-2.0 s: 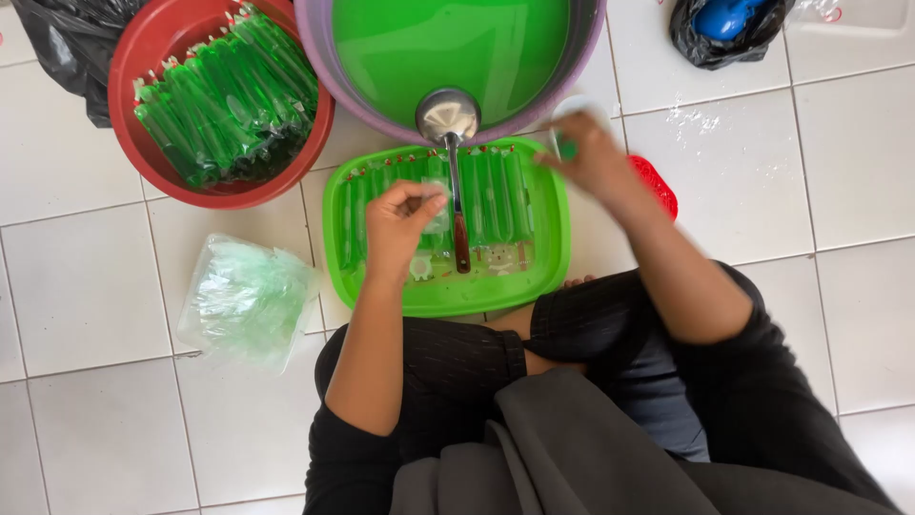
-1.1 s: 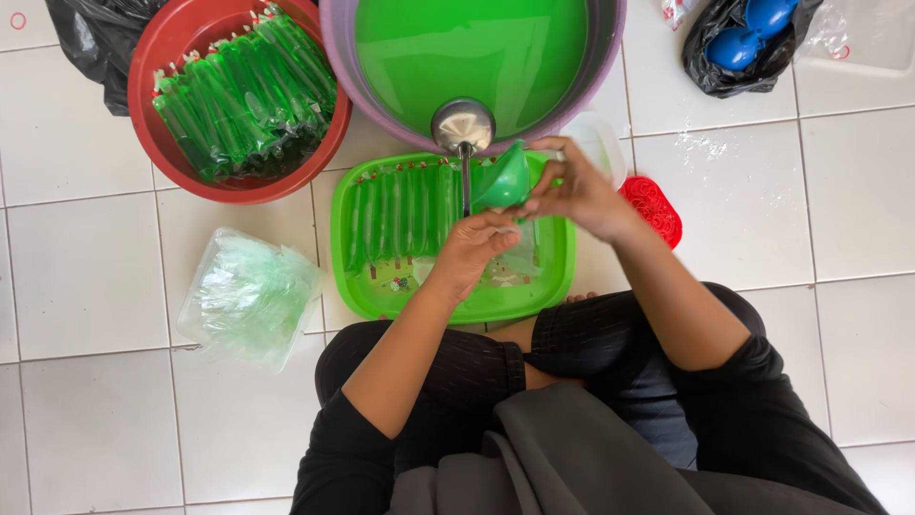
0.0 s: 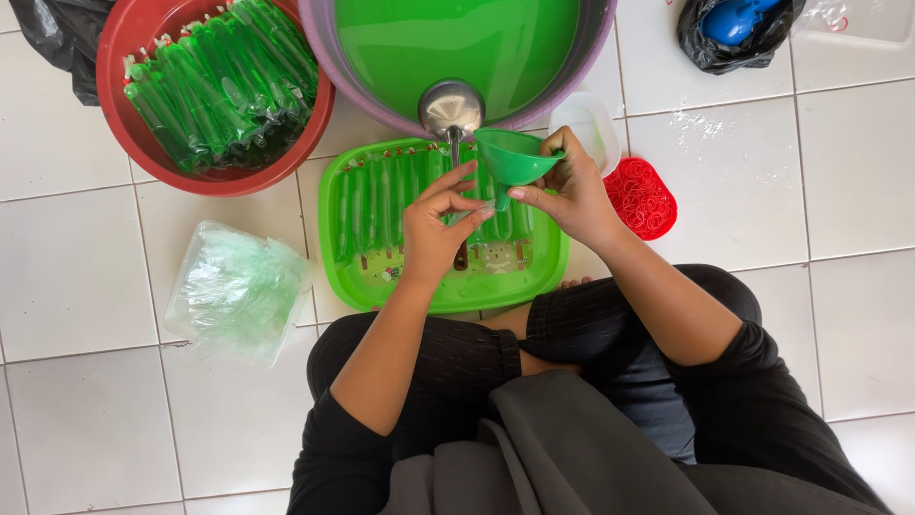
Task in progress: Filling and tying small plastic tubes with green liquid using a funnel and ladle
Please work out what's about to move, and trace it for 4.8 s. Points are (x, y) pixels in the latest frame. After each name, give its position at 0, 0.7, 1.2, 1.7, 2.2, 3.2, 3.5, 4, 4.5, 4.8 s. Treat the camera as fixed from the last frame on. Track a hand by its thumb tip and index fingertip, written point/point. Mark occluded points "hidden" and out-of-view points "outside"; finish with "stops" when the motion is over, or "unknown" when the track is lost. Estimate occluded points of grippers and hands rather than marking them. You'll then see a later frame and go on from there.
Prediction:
green plastic funnel: (512, 160) (482, 176) (343, 151) (335, 148) (330, 144) (343, 127) (339, 125) (343, 123) stops
metal ladle with wooden handle: (456, 154) (456, 154) (456, 154) (415, 198) (449, 159) (353, 64) (373, 7) (478, 5) (417, 127) (388, 122)
small clear plastic tube: (495, 229) (492, 240) (433, 178) (405, 184) (401, 179) (401, 176) (401, 172) (399, 166) (403, 163) (407, 163)
left hand: (493, 212)/(483, 207) (490, 212)/(484, 199) (392, 171)/(383, 179) (370, 171)/(364, 179) (370, 168)/(361, 172) (375, 153)/(370, 158) stops
right hand: (513, 193)/(540, 163) (491, 216)/(513, 185) (483, 244)/(493, 225) (461, 230)/(462, 220) (544, 148)/(535, 122) (425, 51)/(425, 37) (450, 7)/outside outside (520, 111)/(524, 93) (504, 116)/(510, 108)

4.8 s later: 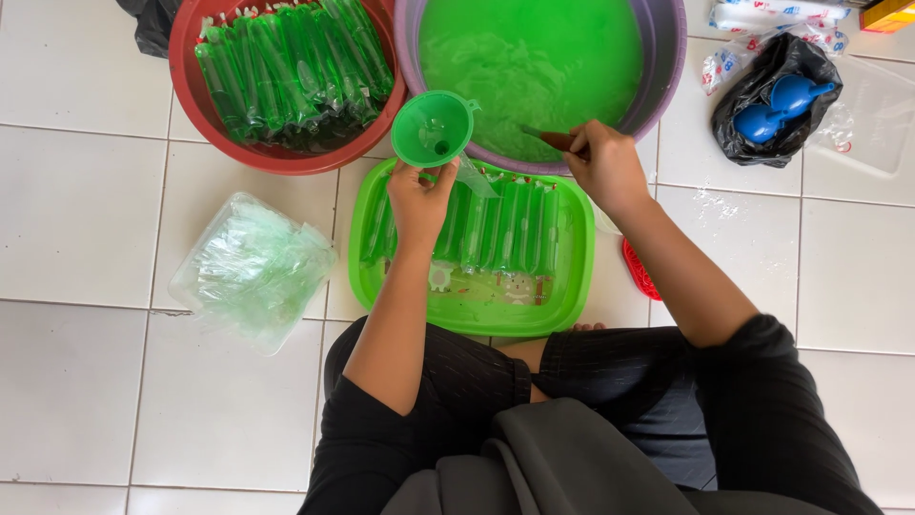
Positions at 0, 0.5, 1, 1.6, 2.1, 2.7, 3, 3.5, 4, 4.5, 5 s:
green plastic funnel: (432, 130) (432, 131) (440, 132) (446, 134) (447, 133) (451, 138) (450, 139) (451, 139) stops
metal ladle with wooden handle: (543, 136) (528, 74) (581, 36) (600, 102) (530, 108) (552, 52) (592, 61) (607, 93) (558, 125) (504, 88) (525, 30)
left hand: (452, 162)/(446, 162) (455, 163)/(449, 167) (460, 164)/(454, 162) (462, 166)/(457, 164) (463, 167)/(458, 163) (470, 173)/(462, 173) (469, 172)/(462, 174) (471, 172)/(463, 170) (467, 172)/(462, 167) (470, 172)/(464, 169) (475, 173)/(468, 172)
right hand: (568, 157)/(579, 151) (562, 111)/(565, 96) (619, 93)/(609, 53) (631, 157)/(627, 129) (555, 174)/(551, 139) (563, 99)/(569, 81) (595, 107)/(607, 75) (612, 142)/(625, 114) (577, 164)/(580, 154) (542, 132)/(525, 108) (551, 80)/(536, 44)

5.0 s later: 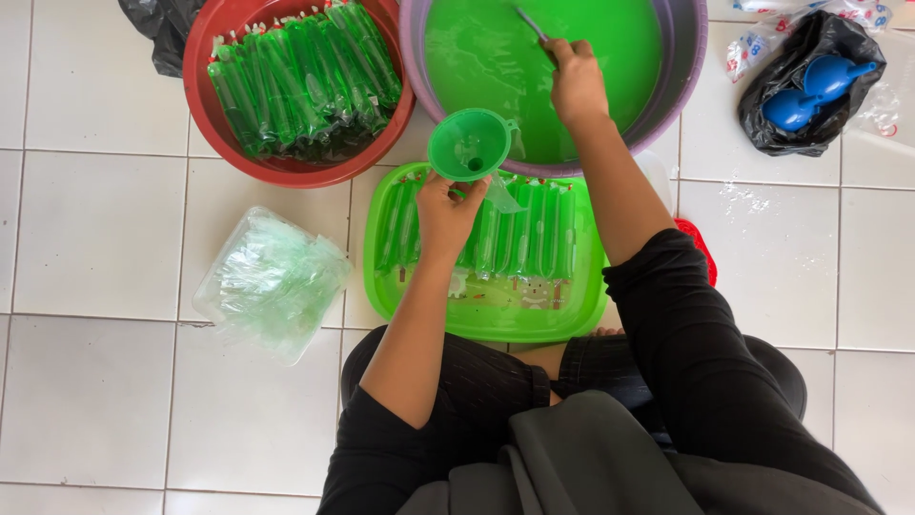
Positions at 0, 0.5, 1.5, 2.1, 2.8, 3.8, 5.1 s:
green plastic funnel: (469, 145) (473, 144) (472, 146) (474, 147) (475, 147) (474, 147) (507, 171)
metal ladle with wooden handle: (535, 29) (632, 16) (542, 147) (539, 66) (607, 56) (566, 140) (672, 74)
small clear plastic tube: (502, 196) (504, 196) (505, 196) (507, 197) (509, 199) (508, 201) (512, 219)
left hand: (487, 179)/(480, 178) (489, 180)/(484, 176) (488, 180)/(482, 176) (492, 180)/(484, 180) (493, 181)/(486, 178) (488, 183)/(483, 178) (508, 204)/(502, 191)
right hand: (565, 77)/(548, 41) (655, 39)/(663, 4) (545, 210)/(537, 199) (534, 122)/(526, 104) (584, 110)/(583, 90) (590, 149)/(596, 132) (685, 120)/(695, 110)

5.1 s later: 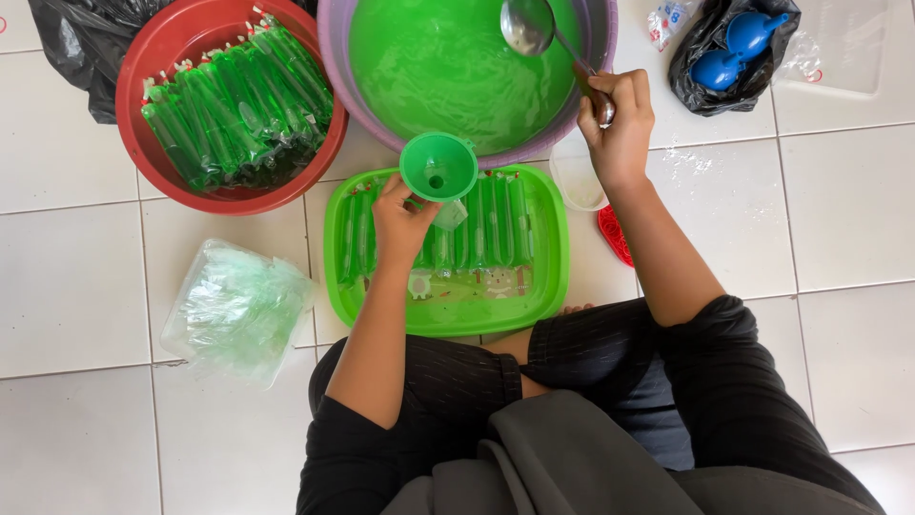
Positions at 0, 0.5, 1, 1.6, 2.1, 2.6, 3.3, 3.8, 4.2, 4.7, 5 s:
green plastic funnel: (437, 167) (443, 166) (443, 165) (434, 159) (433, 158) (431, 155) (416, 159) (400, 152) (381, 159) (373, 137) (373, 139)
metal ladle with wooden handle: (568, 51) (539, 93) (544, 87) (541, 103) (549, 95) (559, 86) (522, 147) (509, 159) (487, 179) (544, 76) (542, 94)
small clear plastic tube: (450, 213) (451, 216) (452, 215) (448, 215) (448, 216) (447, 216) (434, 206) (413, 213) (406, 202) (404, 198) (403, 191)
left hand: (444, 199)/(436, 187) (449, 197)/(439, 189) (449, 196)/(439, 187) (442, 192)/(428, 186) (441, 191)/(427, 184) (440, 188)/(424, 183) (429, 177)/(416, 175) (412, 172)/(400, 174) (399, 171)/(389, 160) (394, 167)/(383, 160) (393, 172)/(382, 160)
right hand: (589, 94)/(594, 82) (604, 80)/(617, 96) (582, 97)/(592, 99) (601, 82)/(611, 103) (625, 70)/(634, 90) (673, 62)/(681, 80) (638, 161)/(648, 154) (619, 231)/(631, 210) (592, 294)/(595, 274) (628, 146)/(633, 135) (586, 106)/(585, 107)

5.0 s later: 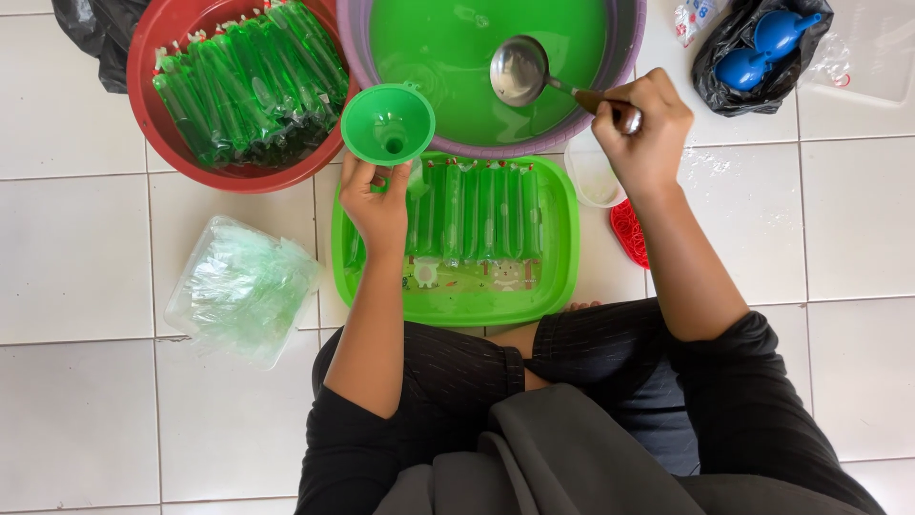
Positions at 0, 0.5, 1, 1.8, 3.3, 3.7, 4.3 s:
green plastic funnel: (387, 124) (391, 125) (403, 128) (408, 146) (368, 119) stops
metal ladle with wooden handle: (563, 87) (555, 101) (577, 76) (527, 134) (573, 98) (550, 109) (572, 88)
left hand: (406, 160)/(395, 147) (407, 158)/(397, 148) (415, 160)/(408, 155) (421, 161)/(415, 151) (392, 153)/(391, 137) stops
right hand: (608, 102)/(608, 103) (628, 82)/(627, 99) (691, 59)/(692, 77) (654, 179)/(664, 162) (623, 99)/(622, 102) (609, 99)/(610, 101) (655, 75)/(656, 83)

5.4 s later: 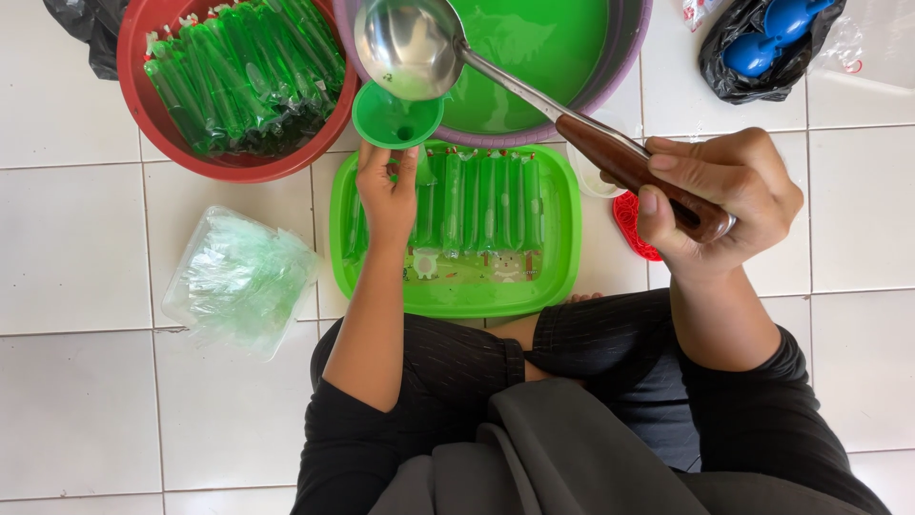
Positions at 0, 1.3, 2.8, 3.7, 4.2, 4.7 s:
green plastic funnel: (396, 114) (356, 103) (573, 87) (600, 159) stops
metal ladle with wooden handle: (538, 102) (498, 149) (486, 175) stops
small clear plastic tube: (423, 169) (413, 160) (475, 206) (439, 183) (440, 178) (430, 183)
left hand: (412, 147)/(406, 124) (383, 142)/(386, 119) (486, 183)/(486, 174) (428, 157)/(422, 163) (434, 170)/(419, 156) (432, 167)/(417, 149)
right hand: (645, 180)/(666, 166) (513, 220)/(512, 221) (572, 137)/(591, 117) (653, 186)/(662, 184) (650, 186)/(657, 184) (671, 179)/(682, 172)

